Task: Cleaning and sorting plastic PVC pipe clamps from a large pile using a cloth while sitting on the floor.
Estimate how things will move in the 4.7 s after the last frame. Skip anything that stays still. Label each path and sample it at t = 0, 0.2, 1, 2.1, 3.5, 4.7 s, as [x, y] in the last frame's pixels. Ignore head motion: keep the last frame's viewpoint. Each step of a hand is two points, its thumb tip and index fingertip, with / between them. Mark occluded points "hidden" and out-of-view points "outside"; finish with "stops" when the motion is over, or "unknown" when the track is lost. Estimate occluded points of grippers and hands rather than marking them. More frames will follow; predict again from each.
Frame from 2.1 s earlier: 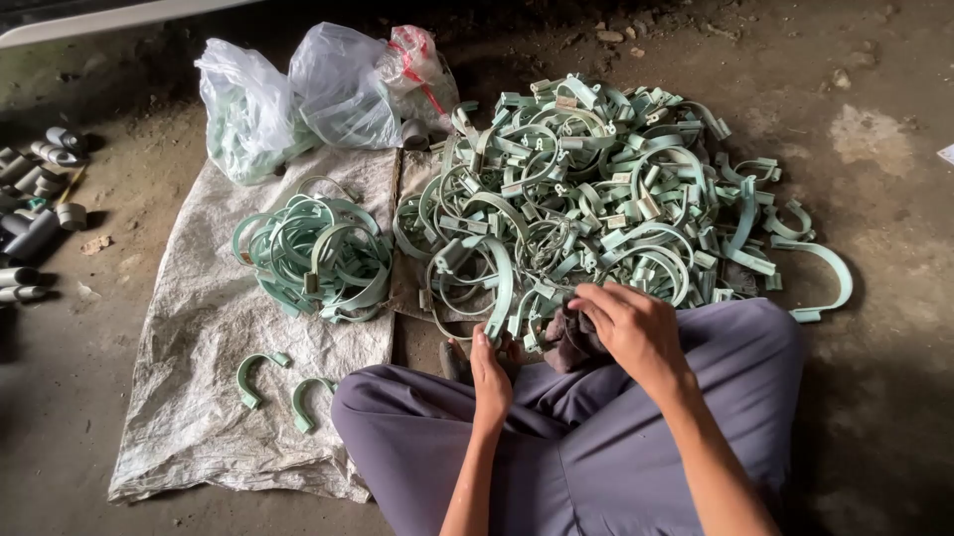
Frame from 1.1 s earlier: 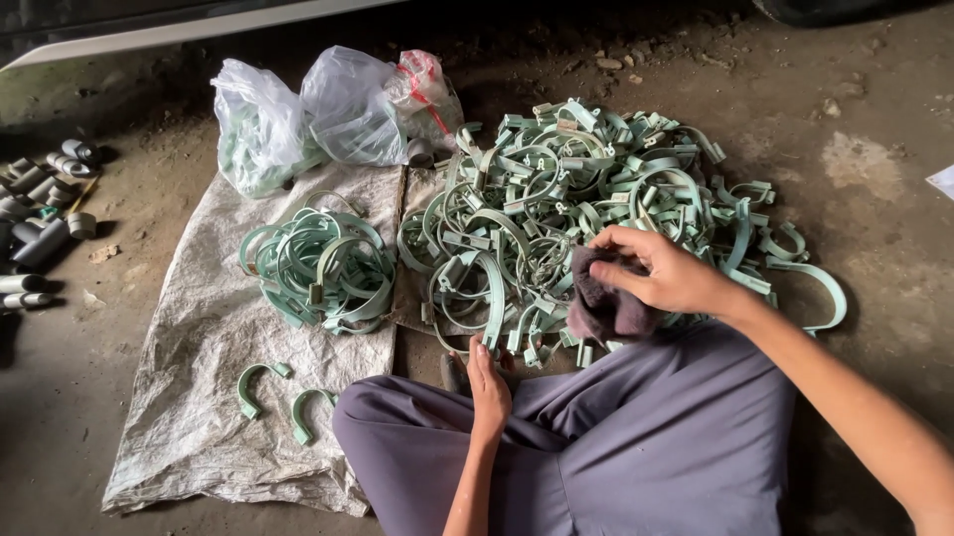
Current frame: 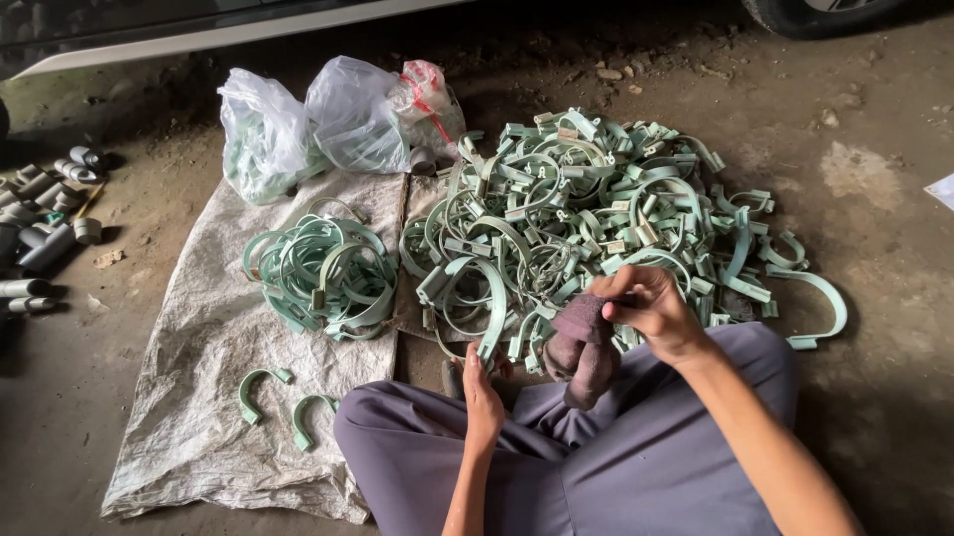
mint green U-shaped pipe clamp: [495, 289] [515, 291] [555, 279] [535, 311] [529, 321] [502, 351]
purple cleaning cloth: [583, 345] [561, 335] [542, 366] [552, 371] [552, 396] [553, 396]
left hand: [472, 357]/[499, 357] [474, 353]/[499, 371] [507, 350]/[524, 339] [518, 361]/[511, 351] [492, 349]/[488, 361] [438, 293]/[478, 303]
right hand: [604, 315]/[613, 307] [590, 298]/[602, 303] [545, 309]/[544, 317] [555, 352]/[562, 323] [557, 341]/[561, 330] [560, 340]/[558, 321]

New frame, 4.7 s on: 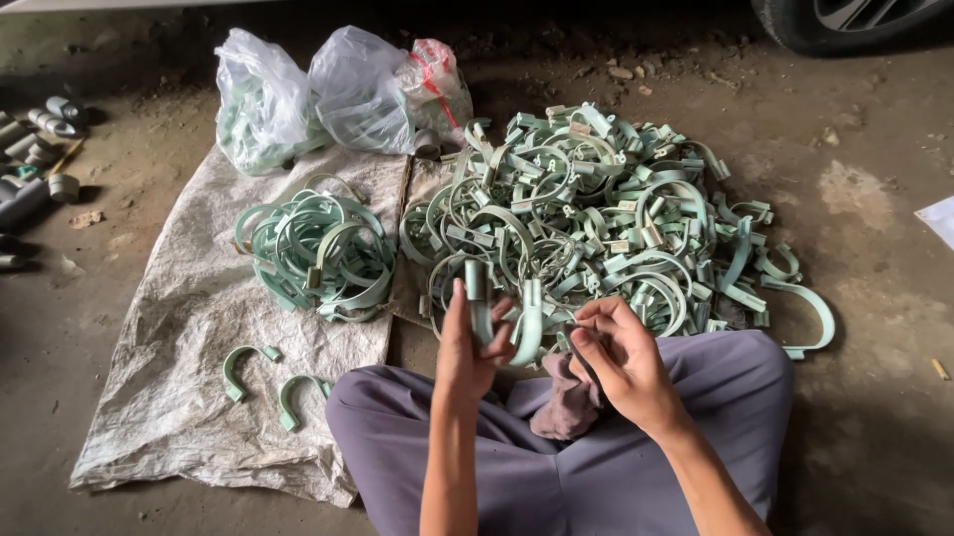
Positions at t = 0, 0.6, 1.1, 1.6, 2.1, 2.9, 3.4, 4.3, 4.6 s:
mint green U-shaped pipe clamp: [514, 345] [524, 334] [529, 340] [531, 338] [534, 339] [529, 334] [523, 339] [516, 334] [510, 335]
purple cleaning cloth: [568, 395] [563, 380] [560, 382] [553, 388] [551, 395] [547, 405] [543, 398] [561, 412] [560, 413]
left hand: [453, 282]/[493, 295] [497, 299]/[543, 318] [510, 304]/[527, 322] [509, 312]/[529, 327] [509, 319]/[528, 335] [509, 318]/[526, 334] [511, 312]/[524, 322] stops
right hand: [578, 339]/[577, 320] [558, 324]/[553, 322] [547, 325]/[549, 324] [547, 321]/[548, 327] [549, 323]/[555, 331] [549, 350]/[556, 358] [533, 347]/[543, 356] [527, 307]/[521, 310] [511, 299]/[510, 299]

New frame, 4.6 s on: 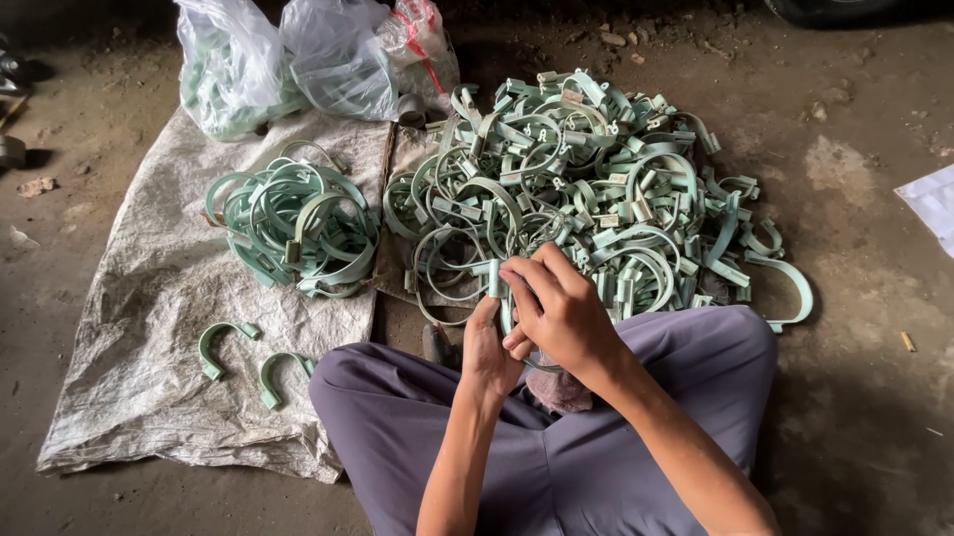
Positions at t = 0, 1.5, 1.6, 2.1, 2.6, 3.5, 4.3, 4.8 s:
mint green U-shaped pipe clamp: [502, 308] [516, 312] [516, 312] [509, 311] [514, 310] [526, 337] [529, 316] [525, 315]
left hand: [506, 290]/[512, 299] [507, 285]/[525, 286] [506, 287]/[524, 288] [500, 285]/[517, 292] [509, 286]/[524, 295] [511, 289]/[529, 299] [508, 298]/[524, 321] [507, 299]/[518, 321]
right hand: [507, 271]/[506, 271] [528, 283]/[523, 280] [529, 286]/[521, 288] [524, 287]/[522, 298] [523, 280]/[521, 289] [553, 298]/[548, 298] [567, 298]/[558, 302] [573, 328]/[571, 321]

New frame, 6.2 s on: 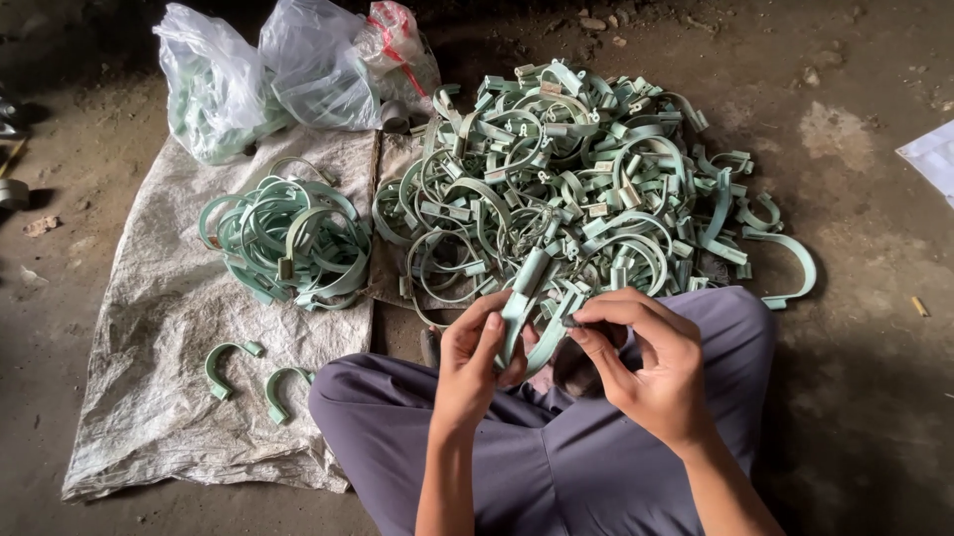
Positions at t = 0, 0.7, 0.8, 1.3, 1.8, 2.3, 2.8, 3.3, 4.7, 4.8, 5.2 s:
mint green U-shaped pipe clamp: [522, 328] [479, 313] [493, 334] [520, 371] [512, 379] [506, 381] [449, 363] [481, 331] [481, 270] [477, 270] [474, 273]
purple cleaning cloth: [563, 372] [602, 294] [595, 290] [568, 324] [560, 350] [563, 311] [698, 252] [644, 313] [563, 314] [558, 310] [519, 332]
left hand: [494, 317]/[519, 297] [449, 291]/[452, 319] [460, 301]/[464, 318] [481, 310]/[493, 324] [479, 315]/[492, 328] [454, 314]/[465, 331] [391, 327]/[401, 348] [417, 366]/[436, 369] [459, 360]/[482, 341] [457, 363]/[478, 341] [455, 368]/[480, 343]
right hand: [571, 320]/[574, 321] [691, 201]/[690, 192] [662, 199]/[658, 184] [514, 274]/[507, 270] [506, 306]/[496, 311] [548, 255]/[542, 256] [756, 193]/[752, 170] [515, 302]/[517, 281] [473, 309]/[470, 306] [471, 313]/[467, 314] [475, 313]/[473, 320]

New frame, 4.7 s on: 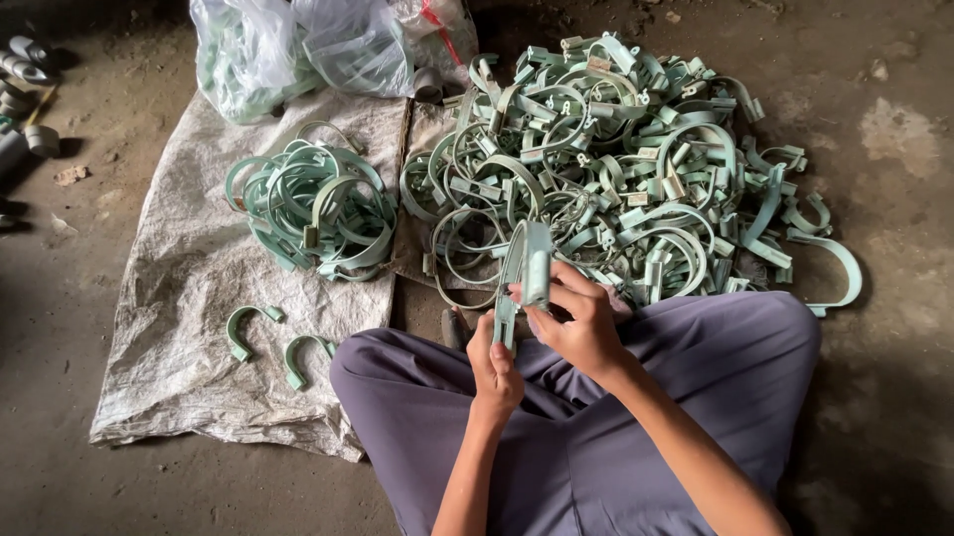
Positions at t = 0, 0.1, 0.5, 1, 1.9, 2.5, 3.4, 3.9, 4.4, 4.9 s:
mint green U-shaped pipe clamp: [520, 253] [516, 253] [514, 256] [510, 268] [528, 255] [529, 253] [536, 245] [535, 262] [545, 250] [551, 249]
purple cleaning cloth: [611, 308] [606, 303] [564, 323] [575, 319] [568, 365] [580, 371] [555, 320] [546, 331] stops
left hand: [492, 344]/[514, 327] [489, 347]/[510, 327] [489, 353]/[513, 329] [486, 365]/[509, 327] [503, 346]/[521, 332] [503, 345]/[520, 334] [517, 341]/[516, 321] [492, 352]/[514, 340] [509, 351]/[517, 327] [516, 349]/[522, 330]
right hand: [514, 295]/[512, 291] [512, 299]/[508, 300] [518, 299]/[516, 307] [515, 338]/[499, 338] [553, 301]/[525, 289] [540, 299]/[522, 295] [545, 310]/[531, 312] [535, 289]/[526, 288] [525, 294]/[526, 293] [551, 296]/[534, 295]

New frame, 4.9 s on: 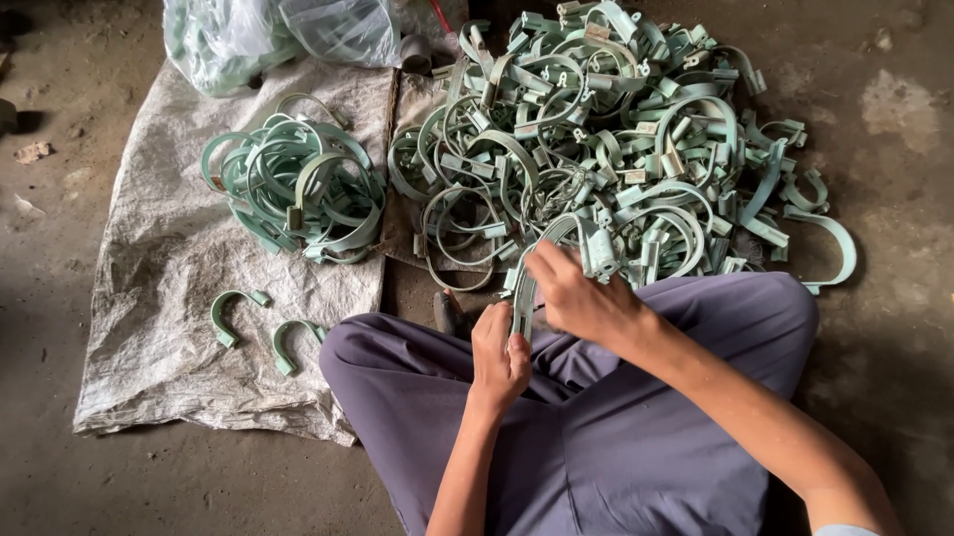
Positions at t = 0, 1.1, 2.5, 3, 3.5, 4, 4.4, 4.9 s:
mint green U-shaped pipe clamp: [549, 232] [542, 237] [511, 262] [525, 247] [541, 251] [561, 236] [528, 247] [539, 260]
purple cleaning cloth: [547, 316] [551, 277] [551, 329] [546, 319] [553, 316] [551, 311] [543, 326] [540, 319]
left hand: [513, 337]/[519, 316] [508, 347]/[517, 324] [476, 339]/[509, 327] [494, 343]/[520, 332] [508, 340]/[526, 330] [553, 336]/[518, 305] [512, 310]/[500, 300] [504, 314]/[493, 307]
right hand: [548, 281]/[531, 280] [517, 309]/[517, 310] [559, 293]/[552, 291] [538, 278]/[544, 284] [546, 250]/[553, 252] [557, 252]/[562, 258] [537, 284]/[538, 277] [537, 308]/[540, 301]

